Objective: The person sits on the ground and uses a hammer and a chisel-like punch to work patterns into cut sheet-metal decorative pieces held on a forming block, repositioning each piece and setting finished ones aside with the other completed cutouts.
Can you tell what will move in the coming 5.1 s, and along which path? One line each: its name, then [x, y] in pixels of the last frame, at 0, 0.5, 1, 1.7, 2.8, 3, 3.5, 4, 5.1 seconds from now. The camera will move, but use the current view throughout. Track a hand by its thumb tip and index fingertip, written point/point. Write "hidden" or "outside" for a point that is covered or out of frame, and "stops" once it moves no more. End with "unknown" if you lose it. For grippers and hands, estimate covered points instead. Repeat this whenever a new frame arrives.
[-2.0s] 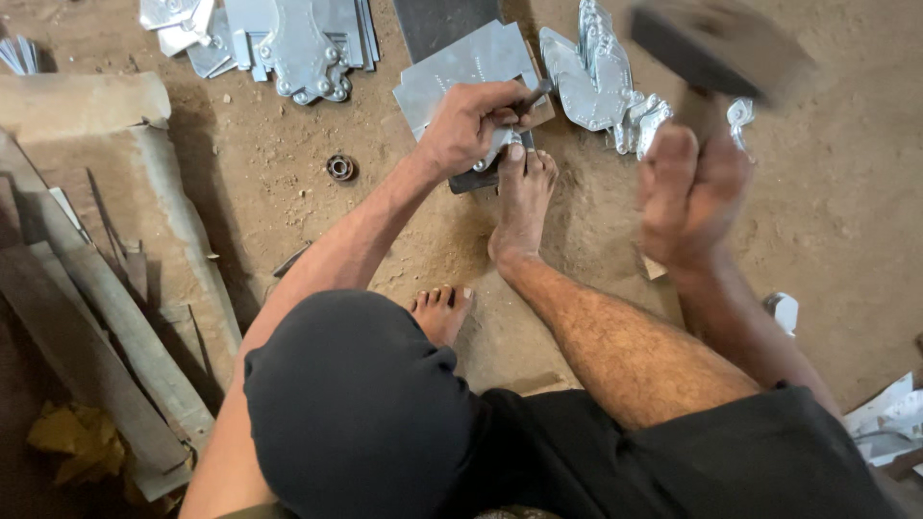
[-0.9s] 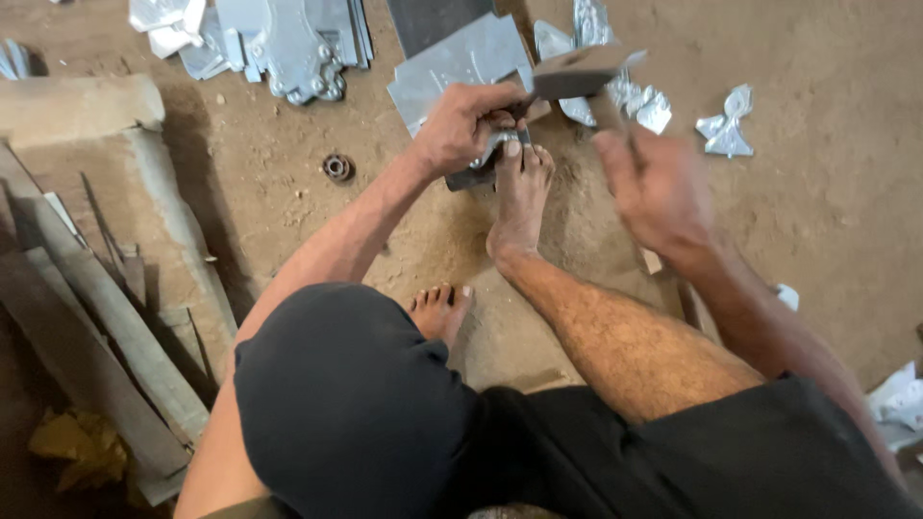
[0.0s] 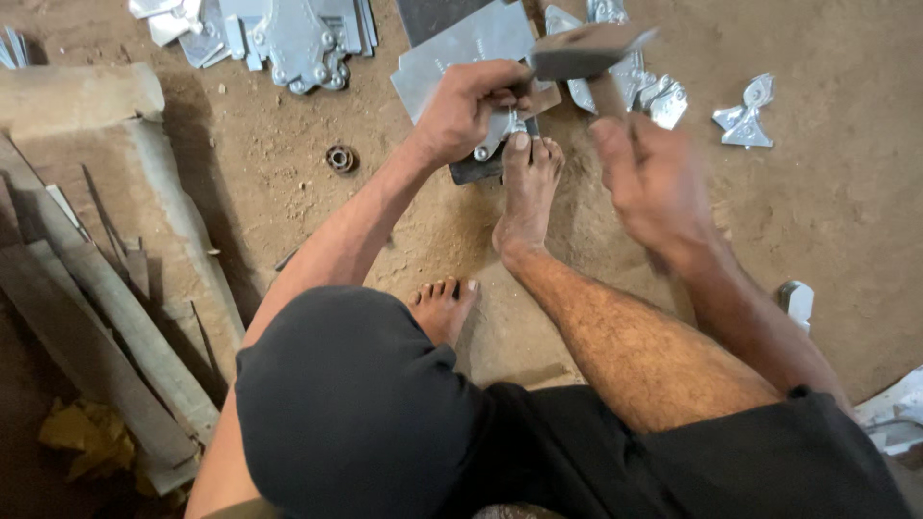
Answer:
steel hammer with wooden handle: [603, 87] [614, 93] [658, 118] [592, 130] [678, 78] [552, 86] [540, 95] [568, 91] [588, 85]
thin dark metal punch: [522, 84] [529, 98] [526, 80] [463, 86] [474, 88] [478, 91] [477, 97] [483, 93] [455, 59]
left hand: [487, 99]/[530, 82] [497, 109]/[528, 98] [505, 95]/[522, 94] [456, 106]/[470, 89] [458, 103]/[477, 86] [465, 99]/[477, 89] [466, 101]/[479, 91] [469, 105]/[483, 94] [459, 85]/[468, 70]
right hand: [633, 144]/[635, 159] [632, 135]/[631, 178] [637, 163]/[627, 208] [596, 174]/[591, 189] [622, 123]/[609, 136] [572, 132]/[581, 147] [571, 124]/[580, 138] [575, 123]/[592, 143] [601, 132]/[611, 171]

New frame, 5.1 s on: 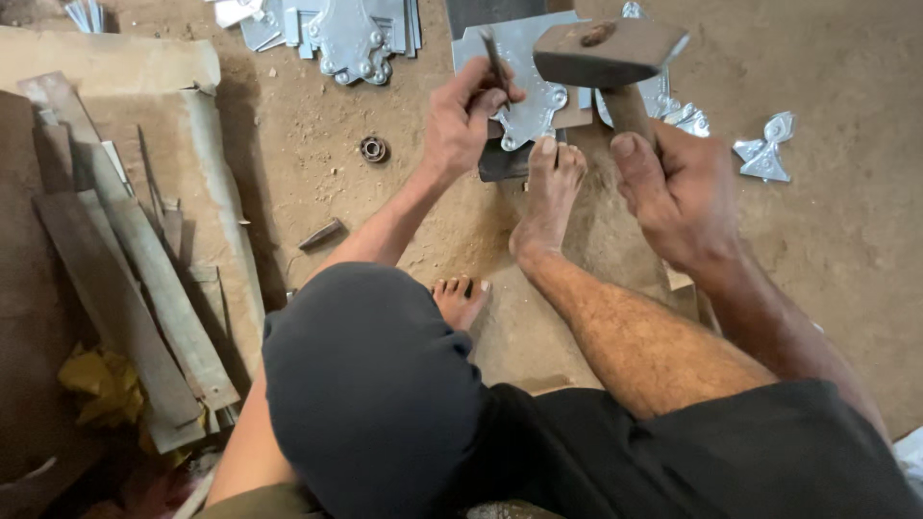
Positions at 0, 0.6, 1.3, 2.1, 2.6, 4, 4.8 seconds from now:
steel hammer with wooden handle: [622, 95] [674, 83] [722, 93] [593, 240] stops
thin dark metal punch: [496, 66] [513, 84] [517, 94] [461, 233] [452, 238] stops
wooden mallet: hidden hidden hidden [698, 266] [693, 275] outside outside
embossed sheet-metal cutout with two prongs: [522, 69] [522, 69] [522, 69] [522, 69] [522, 69] [485, 18] [441, 9]
left hand: [495, 94]/[506, 80] [502, 102]/[516, 92] [498, 112]/[519, 99] [452, 209]/[452, 177] [475, 201]/[449, 112] [457, 37]/[421, 14] [429, 7]/outside
right hand: [629, 141]/[635, 181] [669, 144]/[659, 197] [653, 148]/[646, 190] [676, 280]/[706, 268] [683, 303]/[706, 300] [555, 48]/outside [658, 132]/[688, 78]

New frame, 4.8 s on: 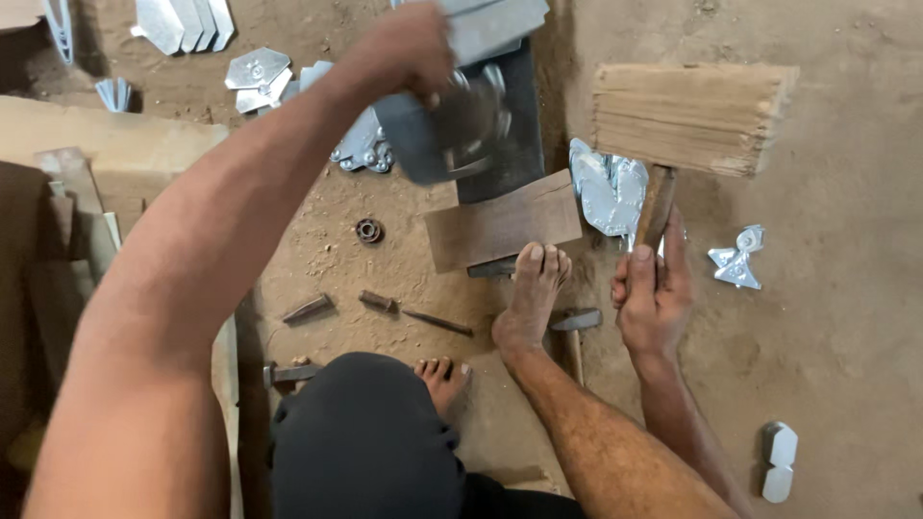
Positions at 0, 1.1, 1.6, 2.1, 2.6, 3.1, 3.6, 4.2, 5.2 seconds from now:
wooden mallet: [681, 141] [562, 83] [544, 108] [521, 71] [688, 321] [659, 328] stops
embossed sheet-metal cutout with two prongs: [447, 123] [468, 124] [463, 120] [468, 120] [350, 101] [358, 108] stops
embossed sheet-metal cutout with two prongs: hidden outside outside outside outside outside outside [501, 201] [499, 201]
brown rectangular backing sheet: [503, 222] [503, 222] [503, 222] [503, 222] [503, 222] [503, 222] [503, 222] [503, 222] [563, 202]
left hand: [438, 106]/[441, 86] [451, 126]/[412, 94] [451, 126]/[408, 95] [453, 119]/[412, 88] [332, 98]/[297, 42] outside outside [470, 197]/[458, 169] [462, 259]/[459, 202]
right hand: [640, 247]/[668, 202] [560, 194]/[583, 141] [551, 219]/[571, 171] [552, 176]/[566, 136] [670, 344]/[696, 341] [672, 329]/[684, 319] [656, 328]/[665, 316] [577, 195]/[588, 162] [548, 205]/[555, 156]

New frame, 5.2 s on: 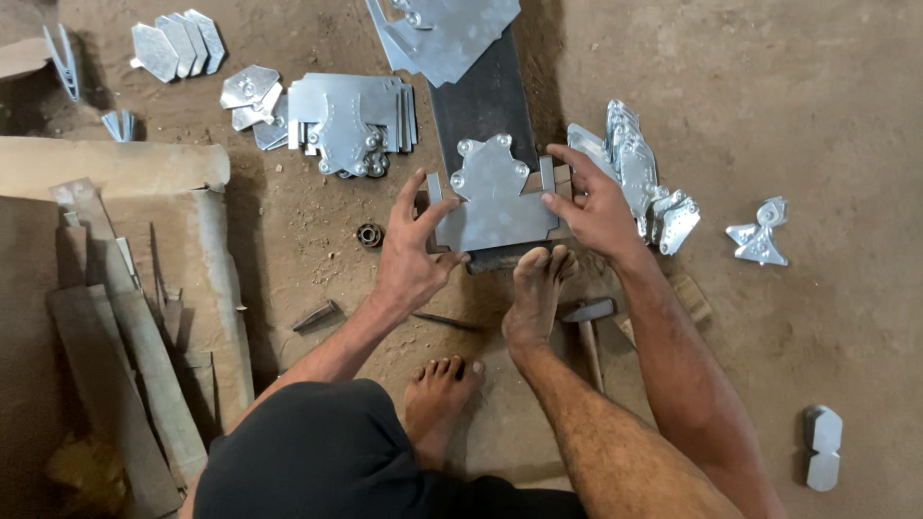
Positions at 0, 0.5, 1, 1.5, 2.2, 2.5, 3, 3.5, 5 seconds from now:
steel hammer with wooden handle: [587, 332] [587, 332] [584, 327] [591, 329] [584, 241] [576, 222] [590, 242] [562, 180] [569, 155]
thin dark metal punch: [448, 321] [448, 321] [446, 315] [433, 264] [442, 157] [441, 150] [445, 153] [473, 164] [484, 170]
embossed sheet-metal cutout with two prongs: [492, 199] [495, 210] [496, 219] stops
left hand: [464, 260]/[456, 202] [469, 271]/[455, 213] [464, 324]/[469, 306] [429, 257]/[435, 246] [449, 167]/[452, 146] [455, 165]/[452, 132] [458, 166]/[453, 130] [466, 188]/[477, 156] [474, 186]/[488, 170]
right hand: [549, 198]/[552, 147] [577, 216]/[590, 175] [522, 271]/[535, 238] [527, 280]/[543, 241] [588, 287]/[604, 288] [579, 275]/[598, 283] [579, 283]/[596, 279] [582, 236]/[601, 241] [565, 197]/[592, 209]

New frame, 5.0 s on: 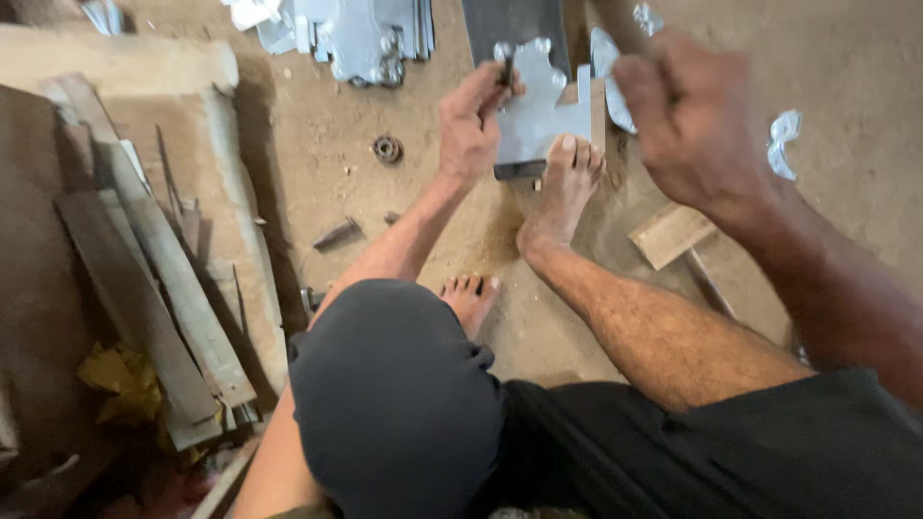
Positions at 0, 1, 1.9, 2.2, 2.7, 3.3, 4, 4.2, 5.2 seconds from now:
steel hammer with wooden handle: [620, 22] [589, 32] [602, 82] [591, 64] [596, 73] [640, 77] [639, 143] [629, 231] [593, 228]
thin dark metal punch: [506, 71] [514, 83] [524, 98] [524, 98] [528, 106] [530, 112] [500, 101] [403, 71] [467, 46]
left hand: [491, 94]/[509, 73] [495, 107]/[519, 91] [496, 116]/[523, 102] [501, 120]/[528, 103] [500, 125]/[530, 107] [505, 130]/[527, 122] [497, 101]/[512, 88] [462, 91]/[446, 64] [473, 105]/[453, 64]
right hand: [606, 79]/[628, 97] [606, 102]/[627, 119] [625, 119]/[631, 122] [618, 126]/[644, 143] [620, 133]/[641, 147] [641, 129]/[649, 141] [642, 195]/[650, 211] [622, 251]/[639, 248] [616, 138]/[625, 121]

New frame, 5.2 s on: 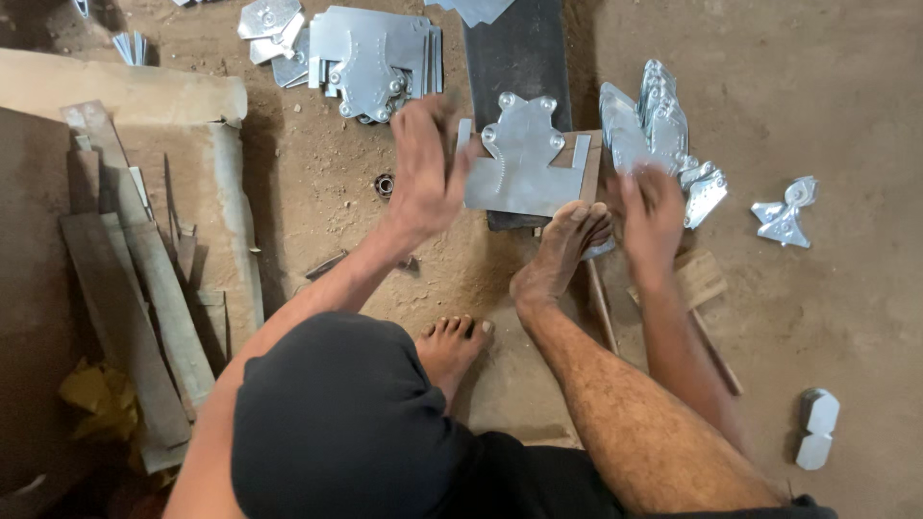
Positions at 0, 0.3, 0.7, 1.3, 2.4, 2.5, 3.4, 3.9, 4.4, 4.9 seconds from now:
steel hammer with wooden handle: [594, 277] [595, 275] [665, 222] [593, 85] [660, 97] [713, 118] [682, 152] [613, 153] [596, 287] [596, 287]
thin dark metal punch: [473, 96] [493, 89] [509, 109] [515, 110] [528, 123] [529, 122] [538, 142] [543, 160] hidden hidden
left hand: [476, 152]/[458, 113] [493, 117]/[508, 95] [498, 131]/[516, 108] [504, 128]/[520, 109] [509, 139]/[527, 134] [509, 142]/[527, 135] [511, 157]/[533, 153] [504, 168]/[532, 166] [474, 188]/[460, 134] [483, 224]/[464, 166]
right hand: [623, 189]/[633, 172] [598, 287]/[611, 281] [664, 285]/[671, 282] [646, 201]/[663, 220] [681, 237]/[686, 261] [676, 235]/[683, 261] [663, 241]/[670, 257] [673, 256]/[675, 276] [646, 269]/[662, 247] [575, 147]/[582, 122]

